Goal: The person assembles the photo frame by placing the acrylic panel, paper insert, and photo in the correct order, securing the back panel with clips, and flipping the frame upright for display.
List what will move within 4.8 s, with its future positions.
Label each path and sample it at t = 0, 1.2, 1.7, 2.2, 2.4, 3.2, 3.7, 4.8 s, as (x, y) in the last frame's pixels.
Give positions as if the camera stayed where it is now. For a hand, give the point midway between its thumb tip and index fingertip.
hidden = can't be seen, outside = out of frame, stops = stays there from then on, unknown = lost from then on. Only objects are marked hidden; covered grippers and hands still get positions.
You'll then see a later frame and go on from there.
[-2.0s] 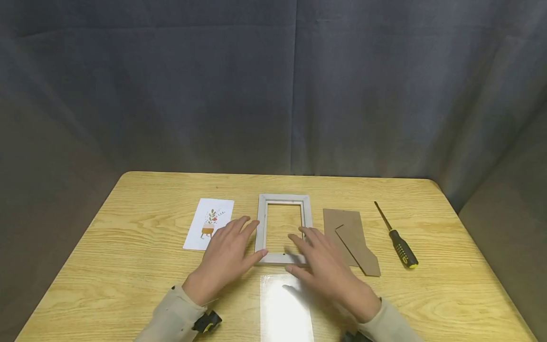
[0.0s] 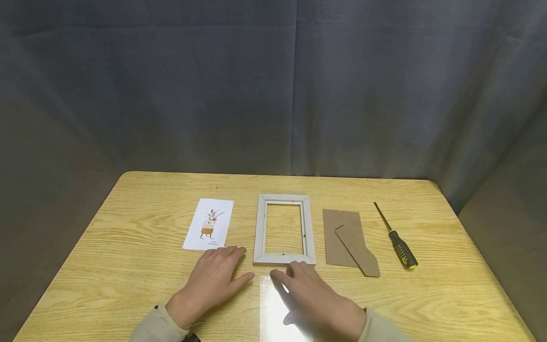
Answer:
clear acrylic panel: (285, 309) (293, 299) (303, 277) (307, 254) (307, 247) (305, 230) (301, 222) (296, 219)
left hand: (251, 256) (253, 251) (255, 247) (258, 243) (260, 242) (264, 244) stops
right hand: (282, 299) (287, 263) (299, 241) (306, 222) (308, 217) (311, 200) (306, 188) (294, 190)

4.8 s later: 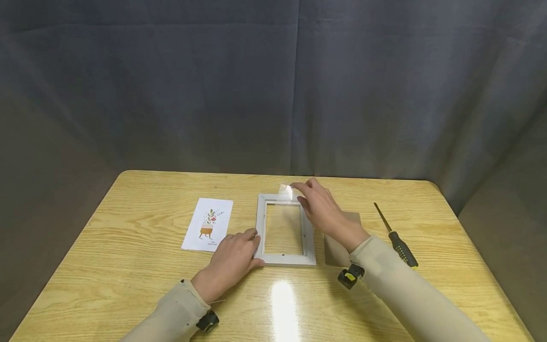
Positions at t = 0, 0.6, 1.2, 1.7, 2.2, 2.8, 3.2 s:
clear acrylic panel: (296, 219) (290, 221) (287, 223) stops
right hand: (294, 190) (283, 194) stops

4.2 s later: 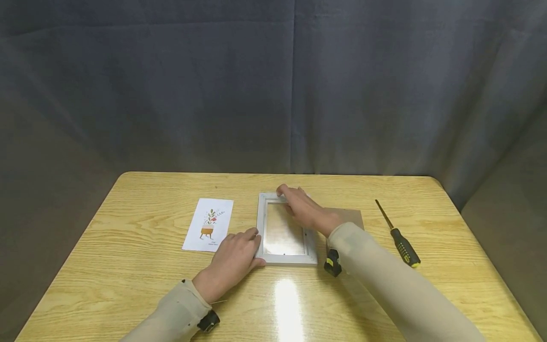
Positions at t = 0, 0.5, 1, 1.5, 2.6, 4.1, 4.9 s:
right hand: (282, 198) (282, 199) (278, 201) (277, 207) (286, 229) (294, 221) (299, 208)

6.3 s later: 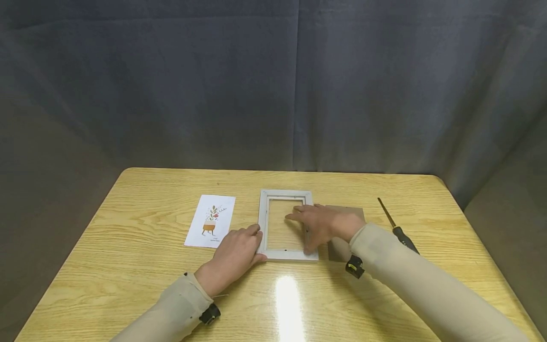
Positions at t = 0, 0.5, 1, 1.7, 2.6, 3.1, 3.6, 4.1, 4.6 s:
left hand: (266, 244) (266, 244) (266, 244) (266, 244) (262, 237) (246, 226) (234, 221) (228, 226) (222, 223)
right hand: (295, 230) (294, 234) (293, 231) (292, 232) (288, 216) (280, 214) (269, 219) (267, 221) unknown

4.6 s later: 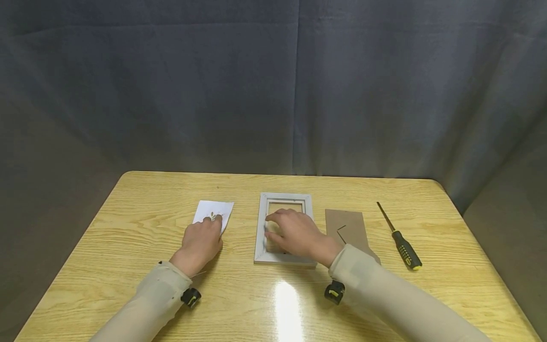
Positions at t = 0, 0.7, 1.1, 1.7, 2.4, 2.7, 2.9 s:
white photo with flower print: (210, 223) (209, 218) (213, 214) (222, 213) (232, 207) (241, 205) (249, 203)
left hand: (222, 226) (216, 225) (215, 214) (216, 211) (224, 201) (231, 201) (237, 201)

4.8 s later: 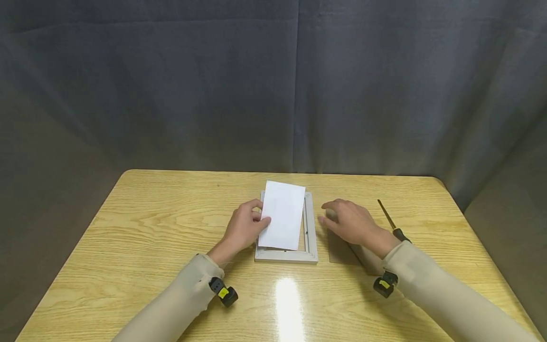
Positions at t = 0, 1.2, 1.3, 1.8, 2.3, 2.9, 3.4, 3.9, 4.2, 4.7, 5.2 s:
left hand: (270, 212) (274, 222) (274, 222) (273, 213) (276, 220) (278, 227) (277, 228) (277, 219) (285, 219) (304, 230) (314, 245)
right hand: (319, 210) (319, 213) (319, 213) (319, 213) (319, 213) (321, 214) (328, 216) (337, 215) (341, 216) (350, 219) (351, 234)

